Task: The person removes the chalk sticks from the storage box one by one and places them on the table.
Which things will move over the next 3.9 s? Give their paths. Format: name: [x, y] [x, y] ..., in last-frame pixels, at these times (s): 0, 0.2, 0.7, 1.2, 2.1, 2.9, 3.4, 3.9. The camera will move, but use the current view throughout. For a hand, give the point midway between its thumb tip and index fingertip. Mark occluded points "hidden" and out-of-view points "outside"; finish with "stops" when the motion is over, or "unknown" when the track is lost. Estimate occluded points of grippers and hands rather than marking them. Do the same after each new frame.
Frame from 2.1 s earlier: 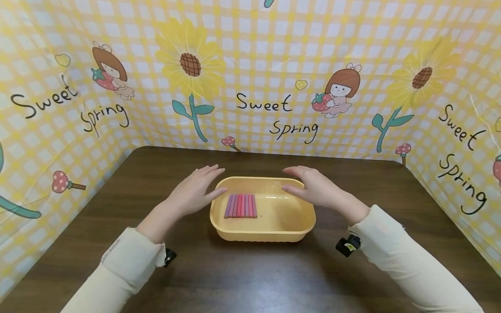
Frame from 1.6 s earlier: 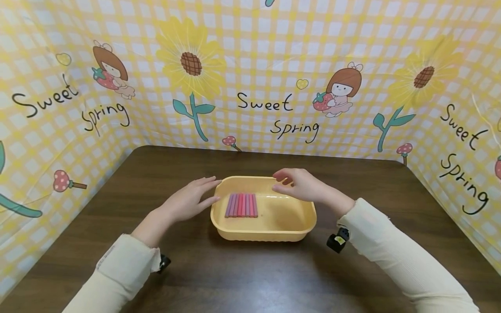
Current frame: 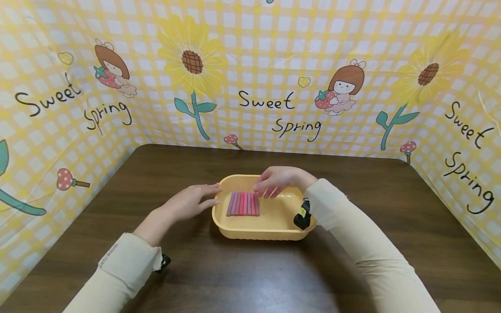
dusty pink chalk stick: [257, 204] [257, 204] [257, 204] [257, 204] [258, 205] [259, 205] [258, 200] [263, 190]
right hand: [247, 190] [248, 194] [250, 200] [249, 204] [250, 207] [252, 206] [251, 200] [257, 190]

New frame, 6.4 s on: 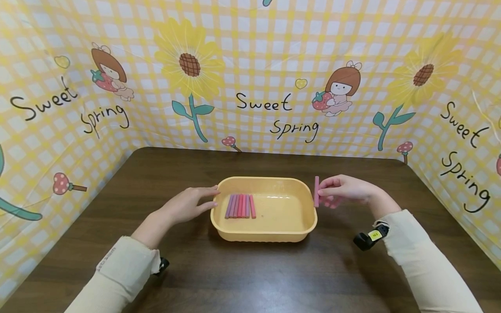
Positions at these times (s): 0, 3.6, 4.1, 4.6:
dusty pink chalk stick: [317, 191] [320, 210] stops
right hand: [308, 195] [315, 209] [309, 194] [295, 190]

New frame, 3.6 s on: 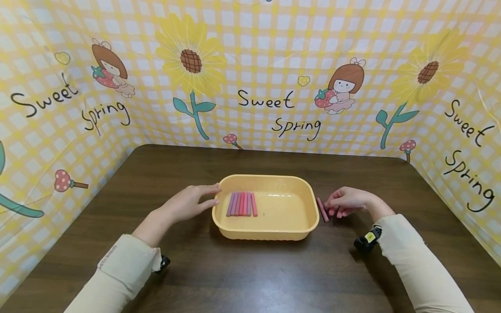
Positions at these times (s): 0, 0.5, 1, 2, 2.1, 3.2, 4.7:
right hand: [317, 207] [310, 193] [297, 189] [268, 186] [266, 186] [252, 192] [247, 206]

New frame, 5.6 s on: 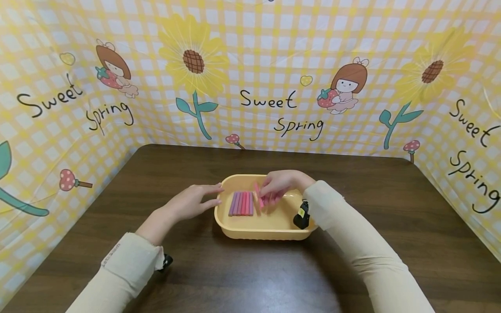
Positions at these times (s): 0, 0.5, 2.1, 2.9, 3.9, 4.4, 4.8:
bright pink chalk stick: [260, 197] [266, 188] [295, 191] [309, 190] [323, 194] [329, 198] [333, 202]
right hand: [253, 198] [260, 191] [287, 195] [301, 194] [314, 198] [320, 201] [325, 205]

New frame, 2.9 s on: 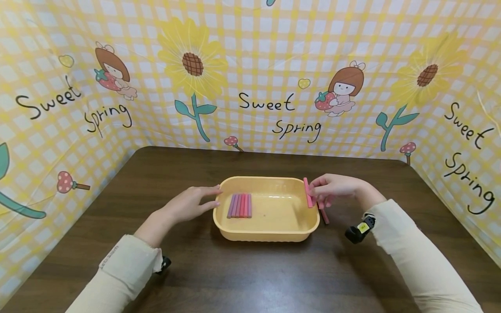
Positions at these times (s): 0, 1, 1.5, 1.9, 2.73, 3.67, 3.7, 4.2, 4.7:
bright pink chalk stick: [308, 192] [321, 196] [327, 200] [331, 204] [328, 211] stops
right hand: [299, 196] [312, 200] [318, 203] [324, 206] [320, 214] [320, 215] [320, 215] [319, 208] [310, 196]

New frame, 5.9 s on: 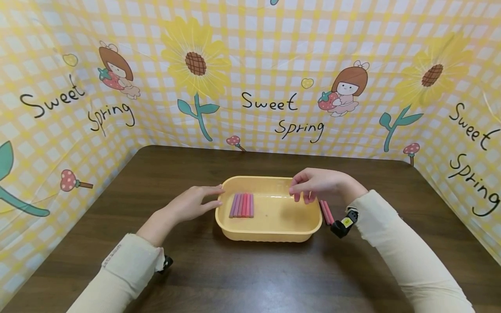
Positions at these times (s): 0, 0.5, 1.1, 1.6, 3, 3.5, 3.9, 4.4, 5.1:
lilac pink chalk stick: [252, 206] [252, 206] [252, 206] [252, 206] [252, 206] [252, 206] [253, 205] [257, 194] [269, 188]
right hand: [282, 194] [267, 192] [255, 195] [249, 199] [244, 208] [246, 208] [247, 206] [251, 198] [263, 193]

